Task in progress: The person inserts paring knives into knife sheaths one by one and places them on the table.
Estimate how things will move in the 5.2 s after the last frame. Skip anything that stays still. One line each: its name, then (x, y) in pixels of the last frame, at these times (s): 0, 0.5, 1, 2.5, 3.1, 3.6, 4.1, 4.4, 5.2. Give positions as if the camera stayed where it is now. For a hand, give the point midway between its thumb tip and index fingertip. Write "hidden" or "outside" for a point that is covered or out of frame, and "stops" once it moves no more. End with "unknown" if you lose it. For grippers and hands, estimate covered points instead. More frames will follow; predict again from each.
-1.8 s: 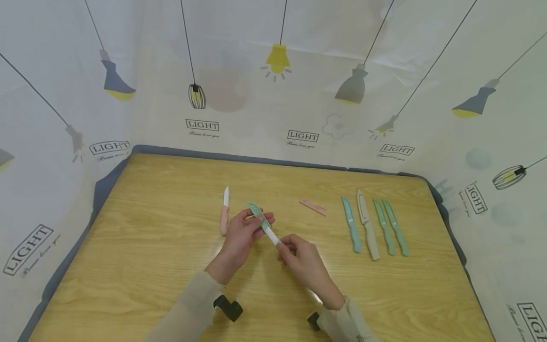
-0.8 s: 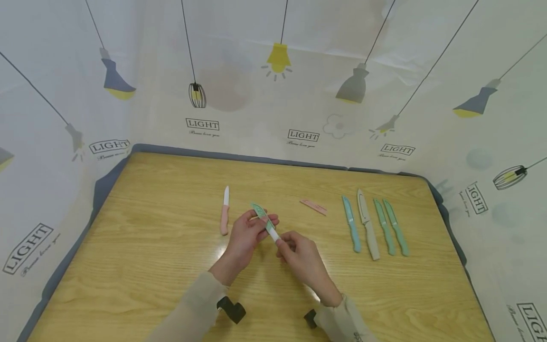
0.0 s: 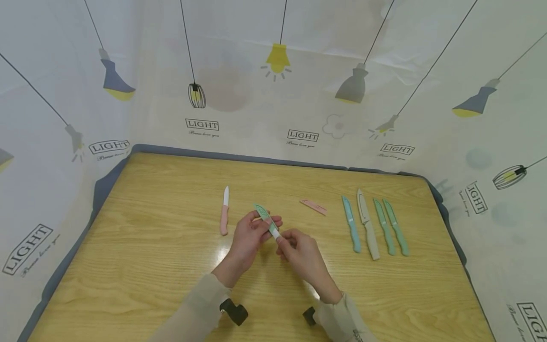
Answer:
green-handled paring knife: (279, 238) (281, 238) (283, 240) (335, 229) (340, 228) stops
green knife sheath: (266, 219) (269, 220) (272, 222) (330, 212) (335, 213) stops
left hand: (272, 214) (273, 213) (275, 215) (263, 215) (258, 216) (269, 212) (301, 207) (313, 206) (307, 205)
right hand: (278, 236) (280, 238) (282, 239) (333, 230) (339, 234) (342, 228) (346, 232) stops

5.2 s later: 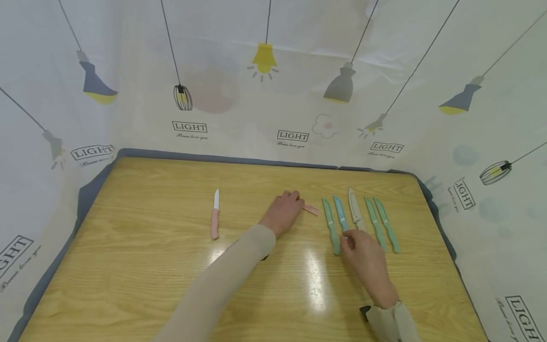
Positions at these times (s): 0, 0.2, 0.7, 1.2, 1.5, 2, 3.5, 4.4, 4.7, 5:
pink knife sheath: (307, 208) (305, 210) (299, 210) (283, 210) (281, 218) (279, 225) (229, 217) (178, 216) (173, 218) (172, 218)
left hand: (299, 206) (296, 206) (292, 208) (282, 206) (279, 213) (276, 219) (231, 205) (182, 205) (178, 207) (177, 208)
right hand: (340, 234) (339, 234) (339, 235) (332, 235) (313, 226) (292, 225) (267, 220) (228, 216) (222, 218) (217, 220)

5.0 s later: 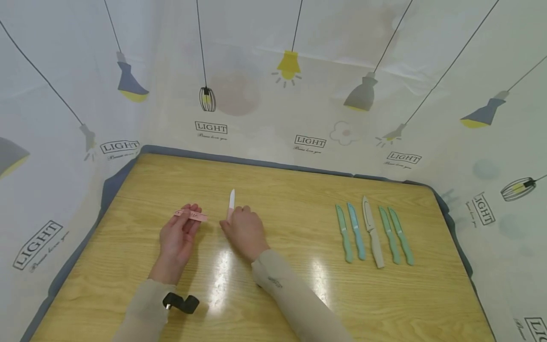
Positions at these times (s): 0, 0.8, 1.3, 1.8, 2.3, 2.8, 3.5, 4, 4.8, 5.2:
pink-handled paring knife: (231, 212) (230, 213) (235, 216) (260, 221) (275, 233) (285, 241) (288, 244) stops
pink knife sheath: (191, 215) (191, 216) (195, 216) (209, 214) (222, 213) (237, 216) (247, 217) (250, 219) (253, 221) (256, 222)
left hand: (195, 205) (196, 205) (199, 206) (212, 204) (226, 204) (240, 206) (251, 208) (254, 209) (257, 212) (259, 212)
right hand: (232, 220) (236, 218) (239, 220) (262, 223) (274, 231) (287, 240) stops

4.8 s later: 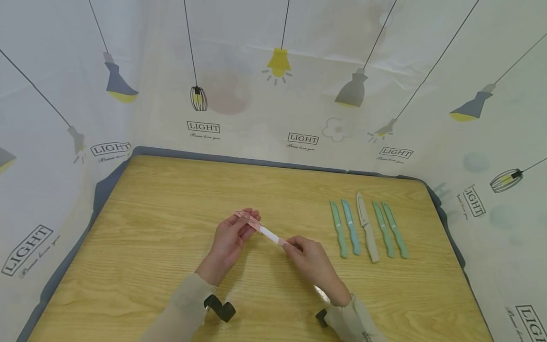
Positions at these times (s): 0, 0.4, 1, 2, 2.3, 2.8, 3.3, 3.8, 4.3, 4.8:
pink-handled paring knife: (283, 243) (282, 243) (281, 242) (280, 239) (279, 238) (278, 237) (279, 236) (282, 238) (297, 236) (319, 229)
pink knife sheath: (248, 219) (250, 220) (253, 221) (255, 222) (256, 222) (259, 222) (263, 224) (266, 224) (286, 220) (314, 213)
left hand: (252, 210) (253, 211) (255, 211) (258, 212) (259, 212) (261, 213) (265, 215) (266, 213) (265, 214) (252, 212)
right hand: (283, 242) (282, 242) (281, 240) (280, 237) (280, 237) (279, 236) (279, 236) (283, 236) (298, 235) (319, 232)

